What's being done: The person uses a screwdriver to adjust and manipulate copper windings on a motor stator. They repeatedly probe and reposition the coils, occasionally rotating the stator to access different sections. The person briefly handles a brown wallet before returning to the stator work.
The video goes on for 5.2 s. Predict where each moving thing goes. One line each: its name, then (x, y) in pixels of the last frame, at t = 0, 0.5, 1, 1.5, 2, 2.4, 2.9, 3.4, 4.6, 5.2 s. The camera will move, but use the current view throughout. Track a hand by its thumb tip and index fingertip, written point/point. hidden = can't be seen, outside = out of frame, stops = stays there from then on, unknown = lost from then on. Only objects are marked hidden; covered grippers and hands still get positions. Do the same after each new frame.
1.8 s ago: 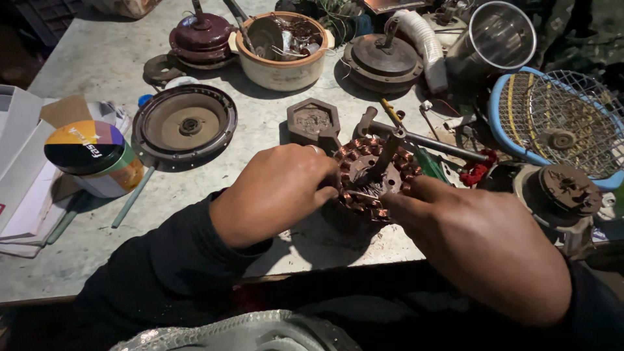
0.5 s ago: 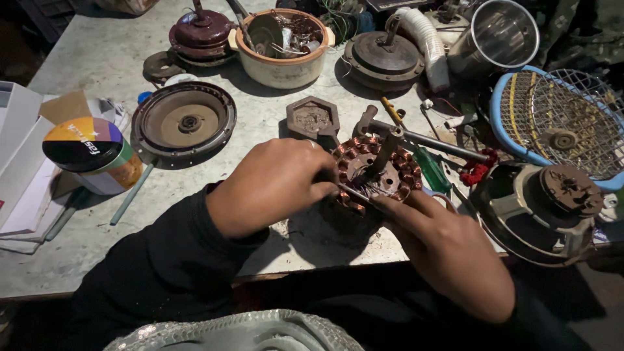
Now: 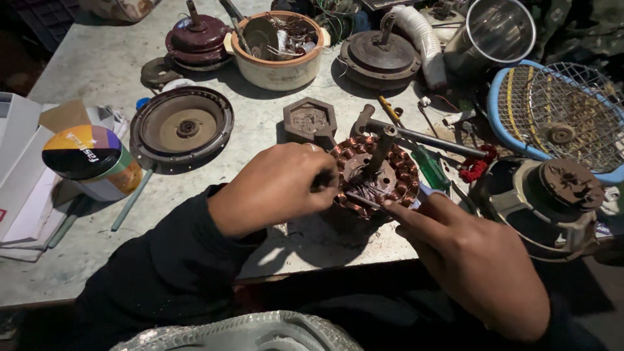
green and yellow screwdriver: (376, 206) (373, 203) (408, 200) (400, 209) (400, 211) (399, 213) (405, 215) (404, 213) stops
left hand: (332, 193)/(325, 184) (317, 194)/(317, 184) (325, 197)/(320, 187) (304, 198)/(304, 198) (315, 210)/(299, 197) (298, 177)/(296, 152) (332, 219)/(344, 206) (314, 192)/(317, 190) (310, 206)/(312, 191) (310, 193)/(311, 187)
right hand: (408, 241)/(390, 203) (404, 236)/(384, 194) (409, 221)/(417, 194) (398, 228)/(401, 207) (396, 227)/(400, 205) (396, 228)/(399, 206) (395, 225)/(404, 205) (397, 225)/(404, 205) (395, 229)/(400, 208) (396, 227)/(398, 202)

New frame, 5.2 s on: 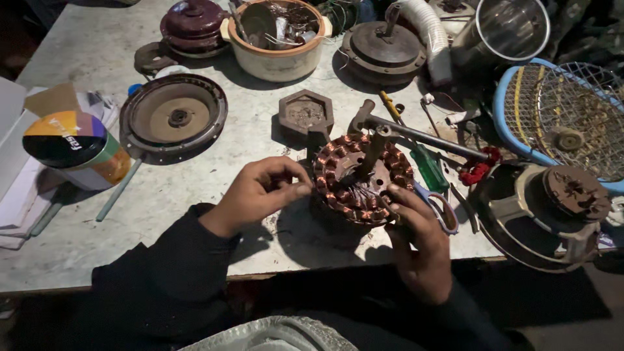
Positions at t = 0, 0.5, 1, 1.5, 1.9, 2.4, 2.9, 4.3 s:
green and yellow screwdriver: (395, 214) (373, 192) (367, 185) (366, 181) (371, 183) (373, 185) (368, 185) (374, 199)
left hand: (303, 192)/(305, 185) (312, 197)/(313, 177) (312, 198)/(316, 173) (314, 199)/(318, 173) stops
right hand: (390, 230)/(393, 205) (398, 221)/(383, 182) (397, 217)/(374, 177) (393, 207)/(373, 174) (389, 205)/(371, 175) (386, 208)/(373, 176) (383, 208)/(370, 179) (393, 222)/(378, 192)

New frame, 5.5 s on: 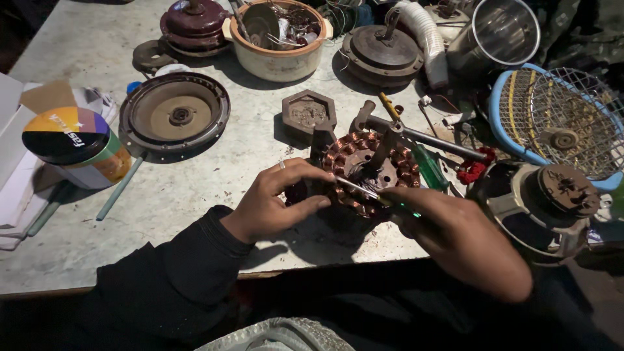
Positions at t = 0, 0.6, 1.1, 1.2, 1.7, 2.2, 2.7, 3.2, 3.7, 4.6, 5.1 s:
green and yellow screwdriver: (384, 200) (382, 193) (372, 180) (379, 182) (374, 185) (369, 196) (374, 200) (372, 198) (374, 196) (428, 171) (458, 219)
left hand: (325, 205)/(330, 179) (319, 197)/(327, 182) (319, 197)/(327, 181) (320, 199)/(327, 179) (323, 197)/(328, 169) (324, 199)/(328, 169) (322, 197)/(327, 171) (323, 194)/(328, 170) (322, 194)/(327, 170) (322, 194)/(325, 167) (326, 175)/(329, 162)
right hand: (401, 227)/(383, 188) (400, 224)/(388, 185) (392, 206)/(380, 173) (391, 205)/(376, 175) (396, 210)/(382, 183) (401, 224)/(377, 191) (393, 228)/(378, 190) (399, 228)/(377, 190) (396, 223)/(376, 186) (442, 192)/(424, 163) (468, 243)/(464, 212)

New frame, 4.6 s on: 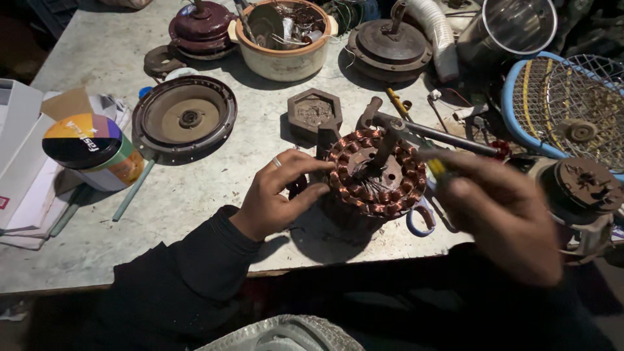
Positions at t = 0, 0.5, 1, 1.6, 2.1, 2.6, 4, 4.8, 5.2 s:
green and yellow screwdriver: (436, 168) (471, 217) (468, 225) (462, 190) (466, 196) (464, 196) stops
left hand: (327, 193)/(330, 166) (331, 173)/(334, 161) (336, 162)/(331, 147) (331, 172)/(330, 155) (334, 171)/(337, 158) (340, 165)/(332, 151) (323, 165)/(316, 152) (330, 165)/(324, 150) (314, 154)/(314, 151)
right hand: (450, 188)/(431, 160) (483, 242)/(478, 210) (472, 247)/(473, 217) (460, 203)/(471, 185) (461, 207)/(471, 189) (460, 207)/(470, 188) (458, 208)/(468, 191) stops

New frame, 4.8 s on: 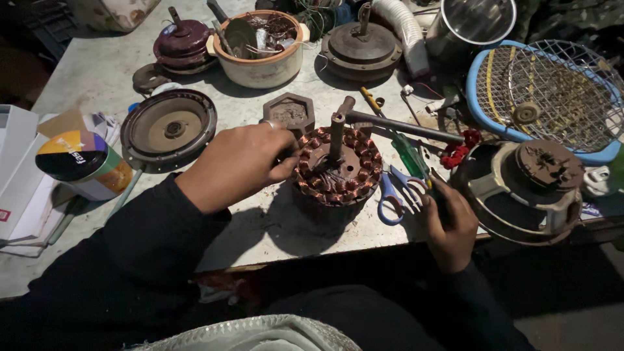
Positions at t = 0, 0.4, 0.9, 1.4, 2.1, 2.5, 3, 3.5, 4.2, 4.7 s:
left hand: (290, 165)/(284, 152) (278, 156)/(278, 153) (276, 161)/(280, 149) (276, 176)/(281, 164) (266, 180)/(271, 177) (252, 167)/(265, 172) (203, 138)/(220, 124) (291, 168)/(308, 154) (284, 158)/(293, 153) (275, 163)/(295, 150)

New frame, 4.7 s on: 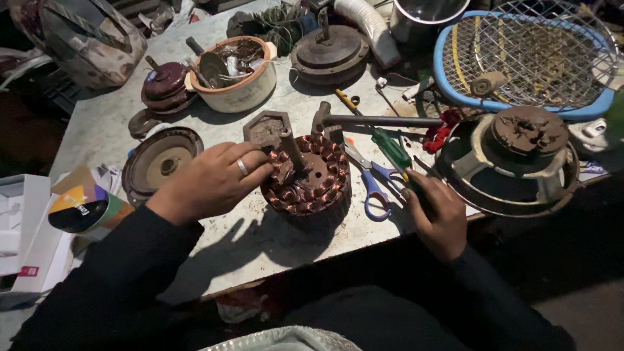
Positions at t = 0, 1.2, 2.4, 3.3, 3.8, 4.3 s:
green and yellow screwdriver: (408, 180) (414, 178) (288, 185) (297, 175) stops
motor stator with copper windings: (305, 174) (310, 174) (288, 175) (301, 171) stops
left hand: (251, 181)/(268, 165) (272, 192)/(276, 178) (191, 179)/(202, 194) (267, 185)/(270, 170) (269, 187)/(268, 168) (269, 188)/(270, 162)
right hand: (405, 193)/(410, 171) (413, 191)/(418, 172) (309, 209)/(298, 185) (315, 198)/(306, 171) (316, 196)/(307, 174) (322, 204)/(310, 175)

